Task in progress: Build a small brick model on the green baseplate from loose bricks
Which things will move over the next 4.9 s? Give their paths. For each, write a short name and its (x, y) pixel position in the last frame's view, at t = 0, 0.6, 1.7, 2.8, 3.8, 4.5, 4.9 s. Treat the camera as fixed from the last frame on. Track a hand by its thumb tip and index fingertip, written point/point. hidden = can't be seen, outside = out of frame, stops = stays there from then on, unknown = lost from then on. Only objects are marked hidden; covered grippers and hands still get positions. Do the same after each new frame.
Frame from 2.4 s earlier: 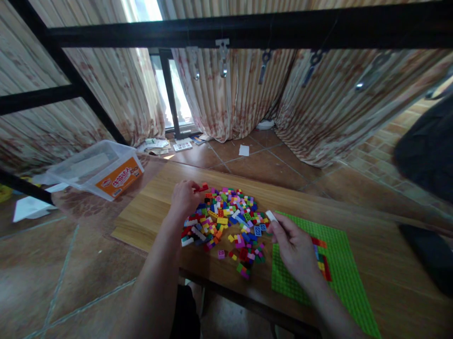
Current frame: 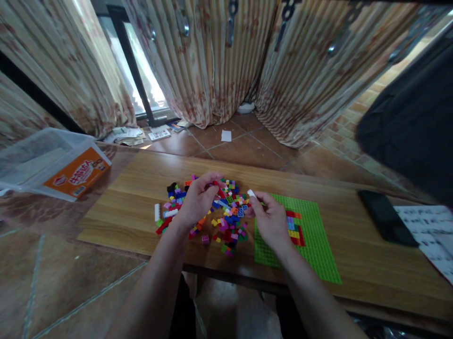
white brick: (251, 195) (326, 200) (314, 223) (307, 235) (297, 233) stops
red brick: (219, 191) (255, 208) (275, 216) (271, 213) (269, 217) stops
left hand: (220, 188)/(226, 179) (258, 208)/(266, 200) (278, 213)/(279, 203) (273, 211)/(275, 201) (270, 214)/(274, 206) stops
right hand: (250, 197)/(247, 198) (332, 196)/(318, 199) (321, 223)/(309, 223) (309, 231)/(302, 233) (302, 226)/(300, 231) (298, 226)/(297, 236) (298, 226)/(297, 235)

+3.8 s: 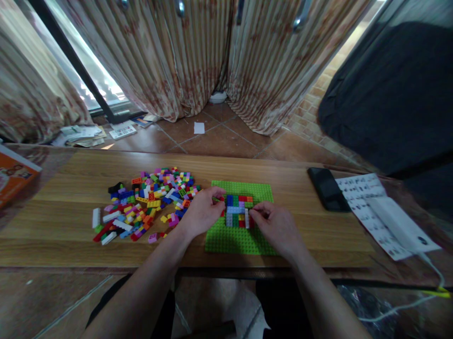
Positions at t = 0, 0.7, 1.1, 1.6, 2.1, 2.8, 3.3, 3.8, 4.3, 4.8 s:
red brick: (222, 206) (222, 208) (222, 207) (221, 207) (221, 208) (221, 206) (231, 207) (245, 208) (259, 213) (253, 216)
left hand: (222, 204)/(228, 195) (222, 204)/(228, 196) (222, 204)/(228, 196) (221, 203)/(227, 195) (220, 201)/(226, 193) (220, 203)/(226, 194) (235, 204)/(236, 193) (246, 210)/(247, 197) (237, 200)/(239, 195) (234, 204)/(235, 192)
right hand: (251, 211)/(251, 216) (247, 211)/(248, 221) (247, 211)/(247, 220) (246, 211)/(248, 220) (246, 218)/(250, 223) (245, 219)/(249, 225) (257, 208)/(260, 206) (241, 224)/(239, 205) (259, 222)/(255, 207) (255, 226)/(249, 211)

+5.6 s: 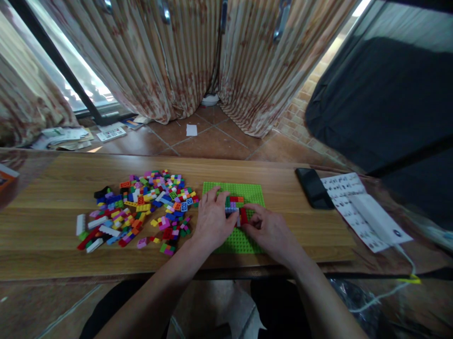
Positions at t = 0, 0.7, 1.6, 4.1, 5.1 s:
white brick: (110, 231) (110, 231) (110, 231) hidden (248, 215)

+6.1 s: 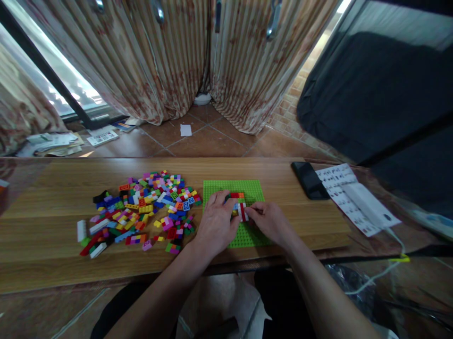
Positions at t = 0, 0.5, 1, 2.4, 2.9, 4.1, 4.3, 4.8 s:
left hand: (237, 216)/(238, 203) (242, 220)/(239, 203) (243, 222)/(239, 200) (243, 221)/(236, 194) (189, 186)/(183, 174) (99, 234)/(100, 225) (102, 234)/(105, 224) (107, 221)/(110, 216)
right hand: (245, 208)/(246, 219) (243, 208)/(248, 222) (249, 196)/(250, 211) (239, 217)/(247, 218) (240, 204)/(244, 192) (237, 219)/(226, 195) (231, 217)/(224, 193) (225, 206)/(221, 188)

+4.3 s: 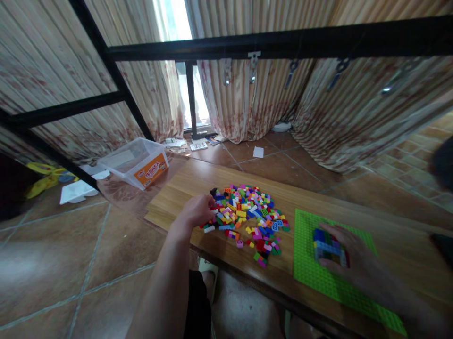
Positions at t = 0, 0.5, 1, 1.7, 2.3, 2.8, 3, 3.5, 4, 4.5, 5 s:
white brick: (268, 216) (268, 216) (268, 216) (268, 216) (268, 216) (309, 215) (306, 220) (306, 223) (372, 225) (363, 244) (349, 250)
left hand: (213, 216)/(214, 209) (221, 208)/(221, 206) (238, 208)/(236, 207) (250, 217)/(253, 211) (263, 208)/(265, 207) (290, 215)/(289, 210) (293, 215)/(291, 214) (293, 218)/(289, 217) (255, 214)/(259, 214) (304, 234)/(309, 237) (328, 248)/(330, 253)
right hand: (322, 257)/(318, 228) (323, 243)/(321, 222) (290, 234)/(284, 223) (281, 232)/(274, 224) (285, 228)/(280, 219) (286, 224)/(281, 213) (286, 224)/(284, 214) (282, 227)/(285, 212) (361, 227)/(359, 223) (351, 247)/(347, 242) (341, 252)/(337, 250)

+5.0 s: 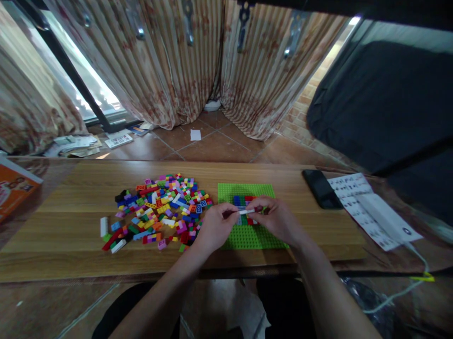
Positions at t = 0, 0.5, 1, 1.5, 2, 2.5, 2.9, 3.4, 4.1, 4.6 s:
long red brick with yellow piece: hidden hidden hidden hidden hidden hidden hidden hidden (140, 189) (212, 202)
left hand: (240, 214)/(242, 217) (237, 214)/(240, 216) (237, 213)/(239, 215) (237, 210)/(238, 214) (236, 213)/(237, 216) (233, 209)/(235, 215) (234, 211)/(237, 215) (163, 187)/(170, 186) (141, 194)/(145, 192) (208, 207)/(213, 205)
right hand: (247, 213)/(246, 213) (255, 210)/(253, 211) (249, 210)/(256, 210) (249, 210)/(255, 212) (249, 211)/(254, 212) (261, 196)/(263, 209) (255, 199)/(260, 210) (246, 195)/(252, 204) (241, 195)/(246, 205) (226, 203)/(224, 197)

